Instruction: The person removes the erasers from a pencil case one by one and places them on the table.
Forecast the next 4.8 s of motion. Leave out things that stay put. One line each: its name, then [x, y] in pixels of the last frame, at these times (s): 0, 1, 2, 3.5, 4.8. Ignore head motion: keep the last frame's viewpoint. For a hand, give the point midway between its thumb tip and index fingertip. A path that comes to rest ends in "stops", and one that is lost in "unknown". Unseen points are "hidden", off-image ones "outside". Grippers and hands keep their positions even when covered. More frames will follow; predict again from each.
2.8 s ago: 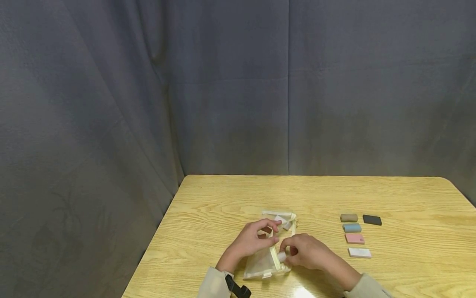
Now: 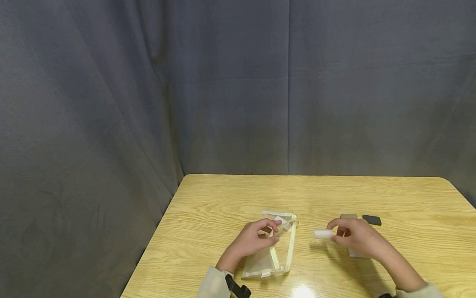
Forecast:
rounded light gray eraser: [324, 234] [341, 231] [358, 229] [375, 232] [373, 232]
right hand: [324, 231] [339, 229] [358, 226] [373, 225] [371, 223]

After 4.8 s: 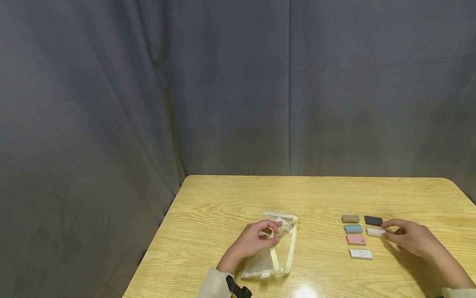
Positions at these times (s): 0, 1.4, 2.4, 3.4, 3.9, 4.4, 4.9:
right hand: [374, 224] [343, 217] [312, 224] [288, 227] [285, 223] stops

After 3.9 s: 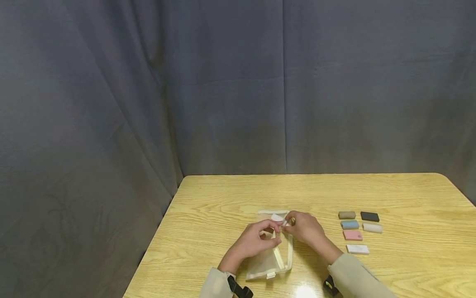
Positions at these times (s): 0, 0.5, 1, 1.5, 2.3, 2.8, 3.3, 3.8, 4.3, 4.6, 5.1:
white rectangular eraser: [279, 219] [277, 218] [280, 220] [287, 226] [303, 223] [312, 221] [320, 221] [331, 222] [342, 221] [348, 221] [358, 222]
right hand: [283, 221] [282, 218] [283, 220] [292, 224] [307, 221] [315, 220] [322, 220] [333, 220] [344, 220] [350, 220] [360, 220]

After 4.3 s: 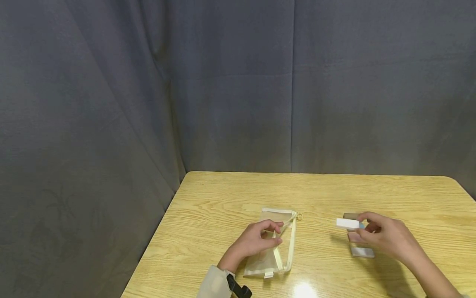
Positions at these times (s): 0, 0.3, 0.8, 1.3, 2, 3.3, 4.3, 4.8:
white rectangular eraser: [348, 223] [354, 223] [364, 224] [371, 228] [379, 234] [384, 241] stops
right hand: [349, 222] [355, 222] [366, 223] [374, 226] [380, 230] [383, 236] [382, 235] [386, 232]

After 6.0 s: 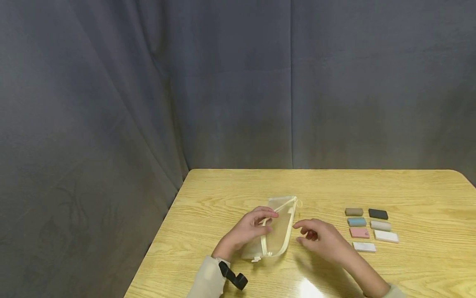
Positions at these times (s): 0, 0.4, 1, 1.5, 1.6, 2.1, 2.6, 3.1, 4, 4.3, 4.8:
translucent mesh pencil case: [271, 229] [269, 228] [268, 229] [261, 232] [261, 231] [260, 238] [260, 240] [260, 241] [261, 241] [262, 239] [247, 238]
orange eraser: hidden hidden hidden [258, 238] [258, 238] hidden hidden hidden [267, 244] [272, 239] [284, 234]
left hand: [274, 218] [272, 216] [267, 219] [254, 223] [252, 222] [250, 224] [251, 227] [250, 227] [253, 230] [254, 229] [261, 229]
right hand: [293, 229] [275, 232] [270, 236] [265, 235] [264, 233] [263, 236] [261, 238] [262, 240] [266, 241] [275, 233] [287, 229]

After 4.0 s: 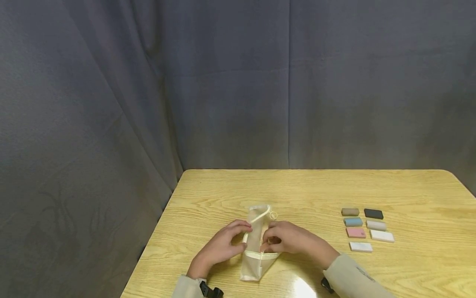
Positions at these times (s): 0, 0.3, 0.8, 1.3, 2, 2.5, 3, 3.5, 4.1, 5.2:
translucent mesh pencil case: [258, 243] [260, 241] [244, 240] stops
orange eraser: [265, 246] [269, 241] [282, 235] [296, 229] [321, 222] [345, 224] [370, 230] [382, 236] [389, 242] [388, 248]
left hand: [251, 231] [252, 230] [258, 230] [257, 230] [260, 238] [260, 237] [263, 234] unknown
right hand: [264, 242] [273, 234] [285, 230] [299, 224] [323, 218] [346, 222] [370, 228] [382, 233] [390, 239] [387, 244]

